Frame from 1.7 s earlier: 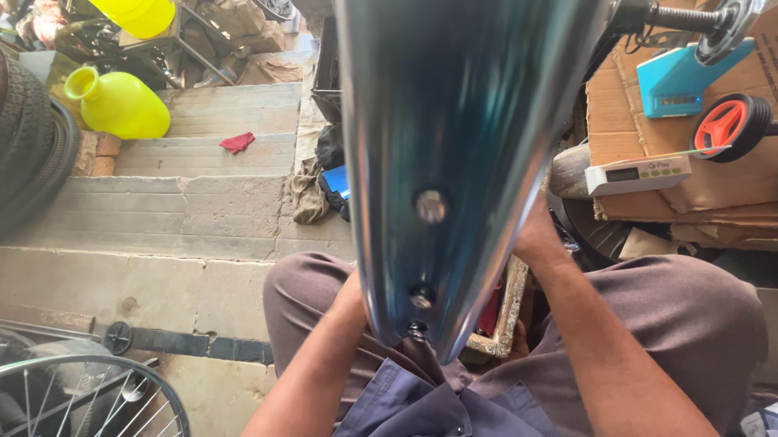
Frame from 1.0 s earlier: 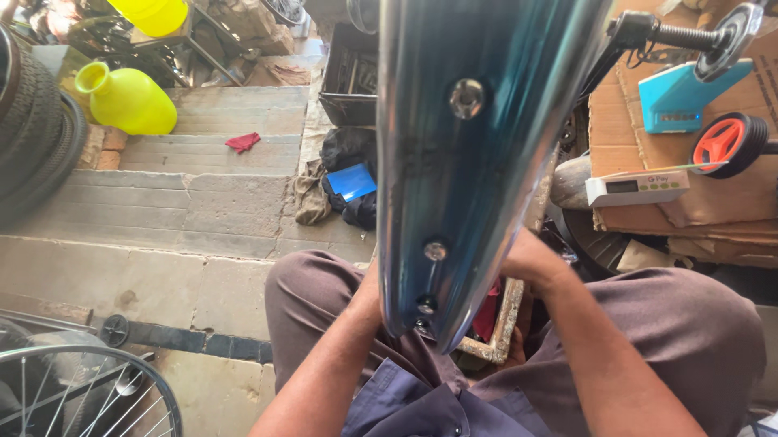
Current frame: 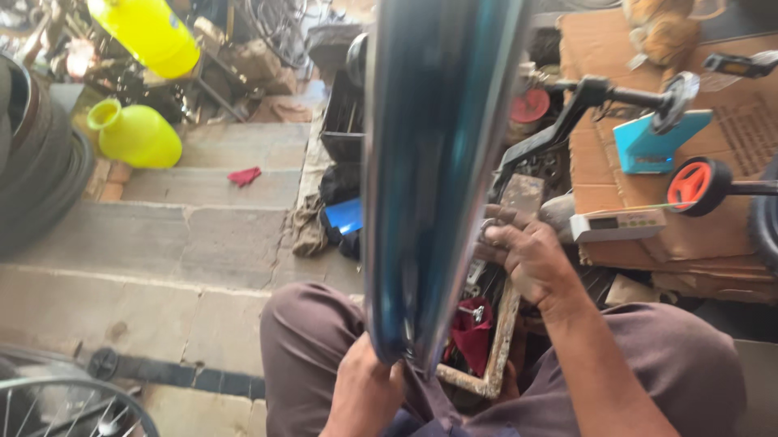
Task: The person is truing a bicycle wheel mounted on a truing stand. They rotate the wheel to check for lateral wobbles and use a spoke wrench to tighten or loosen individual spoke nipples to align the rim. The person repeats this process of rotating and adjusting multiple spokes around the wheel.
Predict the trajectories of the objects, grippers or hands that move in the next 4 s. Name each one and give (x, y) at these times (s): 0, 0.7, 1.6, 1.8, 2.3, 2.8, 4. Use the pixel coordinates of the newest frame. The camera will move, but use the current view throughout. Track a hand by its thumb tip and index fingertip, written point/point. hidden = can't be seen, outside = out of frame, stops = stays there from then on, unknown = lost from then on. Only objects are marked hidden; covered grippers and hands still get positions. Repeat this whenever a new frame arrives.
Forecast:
bicycle wheel with teal chrome rim: (438, 164) (512, 180) (515, 179) (510, 175) (500, 178) (494, 184) (490, 189)
left hand: (403, 347)/(403, 332) (403, 365)/(396, 357) (404, 364)/(397, 354) (405, 365)/(397, 356) (405, 362)/(395, 356) (395, 336)/(396, 324) (401, 336)/(403, 312)
right hand: (495, 231)/(486, 213) (507, 219)/(501, 222) (499, 280)/(498, 280) (488, 298)/(487, 294) (480, 298)/(484, 291) stops

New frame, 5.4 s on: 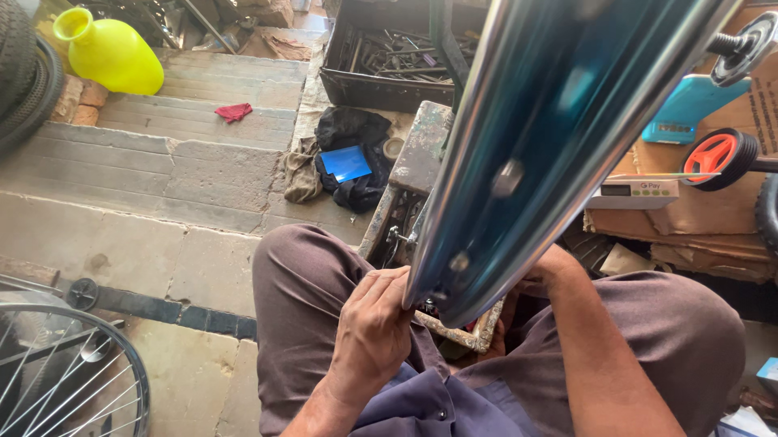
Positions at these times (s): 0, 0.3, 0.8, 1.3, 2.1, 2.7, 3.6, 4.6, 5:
left hand: (415, 294)/(422, 270) (430, 320)/(405, 275) (429, 309)/(411, 272) (437, 301)/(420, 280) (431, 297)/(422, 262) (432, 298)/(422, 259) (432, 298)/(423, 263) stops

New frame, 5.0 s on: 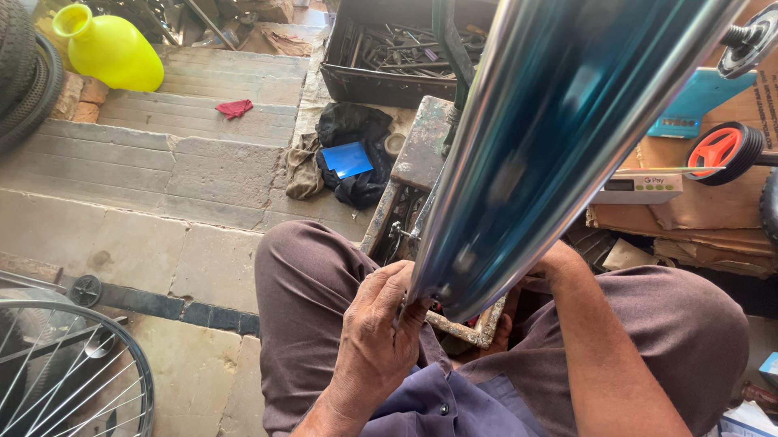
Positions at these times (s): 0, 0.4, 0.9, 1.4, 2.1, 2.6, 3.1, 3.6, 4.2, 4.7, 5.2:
left hand: (429, 293)/(429, 264) (429, 291)/(431, 270) (430, 292)/(430, 268) (429, 294)/(428, 266) (430, 295)/(429, 269) (431, 294)/(429, 268) (423, 295)/(425, 274) (445, 323)/(410, 268) (444, 314)/(420, 269) stops

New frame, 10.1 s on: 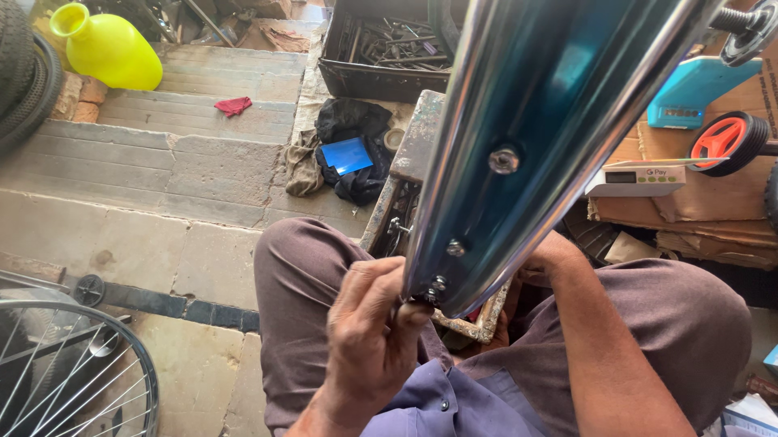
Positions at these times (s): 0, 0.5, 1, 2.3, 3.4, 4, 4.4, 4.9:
bicycle wheel with teal chrome rim: (520, 140) (529, 135) (531, 139) (544, 137) (546, 138) (535, 134) (501, 142) (415, 136)
left hand: (436, 298)/(426, 261) (420, 289)/(406, 268) (412, 313)/(404, 293) (427, 287)/(422, 258) (414, 281)/(422, 257) (433, 281)/(414, 259) (380, 253)/(391, 257) (410, 222)/(413, 213)
right hand: (489, 243)/(492, 237) (493, 242)/(490, 237) (497, 242)/(495, 238) (515, 217)/(510, 226) (507, 226)/(505, 226) (492, 234)/(492, 230) (491, 222)/(487, 211) (462, 214)/(456, 202)

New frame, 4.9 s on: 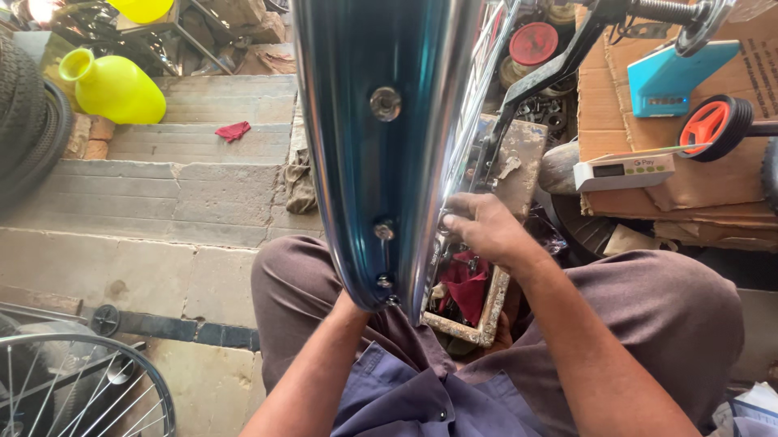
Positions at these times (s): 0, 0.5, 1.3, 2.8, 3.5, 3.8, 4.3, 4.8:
bicycle wheel with teal chrome rim: (395, 146) (385, 140) (372, 113) (372, 119) (381, 122) (396, 124) (392, 122) (371, 120)
small metal spoke wrench: hidden hidden hidden (447, 229) (461, 221) (452, 229) (448, 230) (444, 230)
left hand: (399, 229)/(402, 220) (400, 231)/(400, 221) (421, 239)/(422, 219) (432, 242)/(436, 213) (458, 256)/(440, 236) (444, 233)/(429, 216) (433, 238)/(427, 221) (432, 225)/(442, 218)
right hand: (445, 217)/(441, 206) (448, 227)/(444, 218) (471, 164)/(432, 181) (444, 238)/(446, 219) (461, 188)/(453, 199) (465, 249)/(442, 219) (460, 226)/(454, 211) (444, 240)/(435, 230)

